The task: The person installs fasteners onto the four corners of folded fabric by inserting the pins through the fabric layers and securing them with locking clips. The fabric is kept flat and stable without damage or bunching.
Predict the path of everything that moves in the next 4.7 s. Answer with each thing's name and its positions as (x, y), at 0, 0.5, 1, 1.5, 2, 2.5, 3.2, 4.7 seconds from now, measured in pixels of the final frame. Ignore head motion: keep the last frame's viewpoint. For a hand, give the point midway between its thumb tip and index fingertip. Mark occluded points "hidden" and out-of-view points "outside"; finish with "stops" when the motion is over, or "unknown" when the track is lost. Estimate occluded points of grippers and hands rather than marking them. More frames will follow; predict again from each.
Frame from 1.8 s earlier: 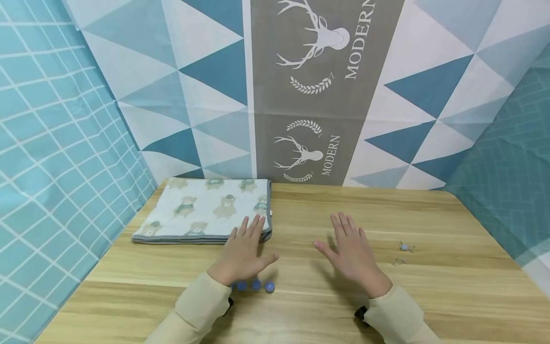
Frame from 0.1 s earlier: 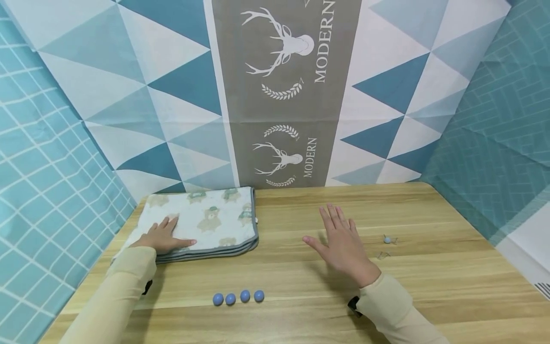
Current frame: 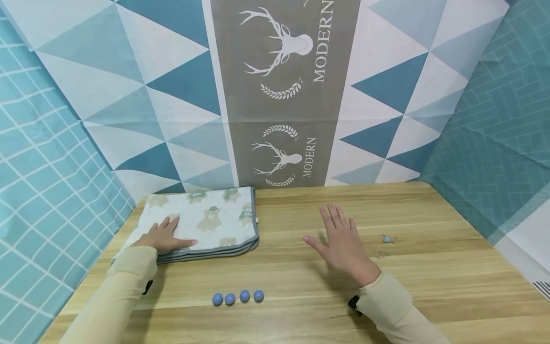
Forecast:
folded bear-print fabric: (194, 223) (236, 223) (259, 223) (266, 222) stops
clear fastener pin: (386, 253) (386, 253) (386, 253) (386, 253) hidden hidden hidden (331, 238)
left hand: (179, 231) (220, 230) (245, 228) (256, 226) (265, 223) (311, 230) (324, 247) (295, 207)

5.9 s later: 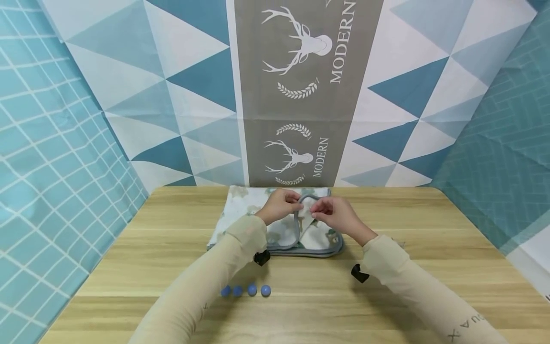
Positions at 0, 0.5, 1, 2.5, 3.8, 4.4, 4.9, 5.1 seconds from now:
round blue locking cap: (266, 290) (266, 290) (266, 290) (266, 290) (266, 290) (265, 289) (294, 236) (301, 217)
left hand: (299, 204) (301, 206) (302, 206) (308, 214) (268, 283) (264, 298) (293, 240) (301, 220)
right hand: (308, 215) (308, 215) (309, 212) (310, 214) (325, 217) stops

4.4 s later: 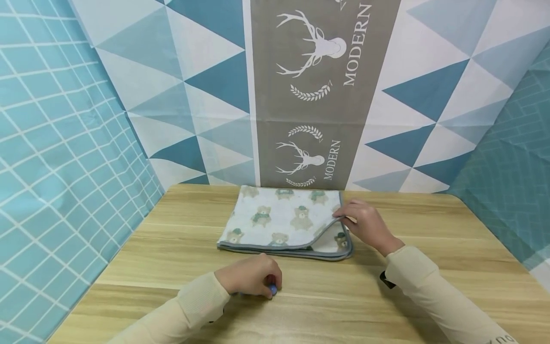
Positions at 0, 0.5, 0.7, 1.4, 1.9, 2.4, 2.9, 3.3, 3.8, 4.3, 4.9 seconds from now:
round blue locking cap: (272, 290) (303, 238) (311, 220) (322, 207) (324, 206) (326, 209) (325, 212) (326, 206) (330, 206) hidden hidden
left hand: (271, 298) (302, 242) (311, 222) (320, 208) (322, 207) (324, 209) (323, 213) (324, 205) (330, 221) (315, 200) (269, 177)
right hand: (333, 218) (334, 219) (334, 220) (330, 220) (329, 221) (327, 221) (325, 221) (327, 215) (330, 215) (336, 206) (363, 200)

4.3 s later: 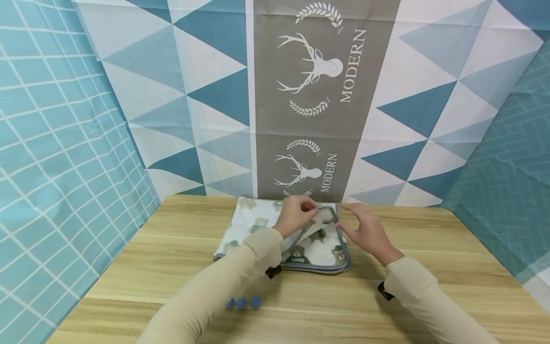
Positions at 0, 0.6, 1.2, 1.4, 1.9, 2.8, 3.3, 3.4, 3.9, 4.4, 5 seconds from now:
clear fastener pin: hidden hidden (394, 285) (394, 285) (394, 285) (394, 285) (390, 287) (390, 286) (378, 279) (348, 242) (330, 231)
left hand: (314, 210) (268, 187) (272, 189) (283, 200) (320, 245) (331, 270) (333, 260) (335, 256) (325, 227) (319, 221) (318, 221)
right hand: (334, 216) (360, 210) (357, 214) (366, 217) (379, 243) (386, 292) (389, 293) (389, 293) (376, 281) (346, 246) (326, 235)

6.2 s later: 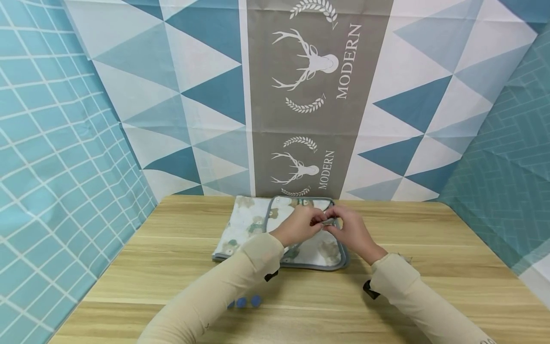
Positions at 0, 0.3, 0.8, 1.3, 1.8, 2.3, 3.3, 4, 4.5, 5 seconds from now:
round blue locking cap: (256, 301) (256, 301) (256, 301) (257, 297) (289, 251) (315, 214) (317, 217) (322, 222) (323, 219) hidden
left hand: (322, 225) (305, 227) (265, 292) (259, 305) (294, 228) (313, 213) (315, 216) (320, 222) (319, 234) (300, 209)
right hand: (319, 224) (321, 229) (322, 231) (323, 231) (323, 231) (319, 229) (318, 230) (318, 232) (321, 228) (331, 224)

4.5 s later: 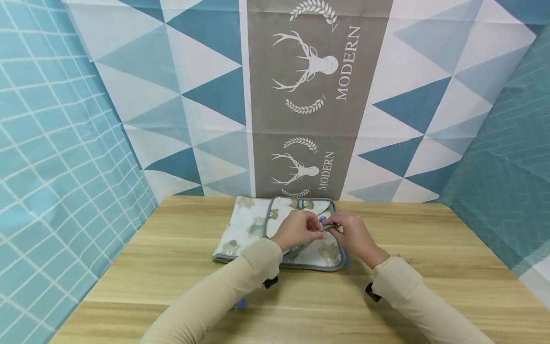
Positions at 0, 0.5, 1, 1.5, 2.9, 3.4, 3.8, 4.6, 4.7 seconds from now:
blue-headed fastener pin: hidden hidden hidden hidden (398, 257) (385, 248) (352, 236) (322, 226) (321, 227)
left hand: (318, 235) (300, 210) (252, 195) (297, 219) (326, 256) (311, 225) (302, 214) stops
right hand: (321, 228) (331, 224) (346, 226) (354, 228) (395, 263) (381, 251) (347, 237) (316, 228) (315, 228)

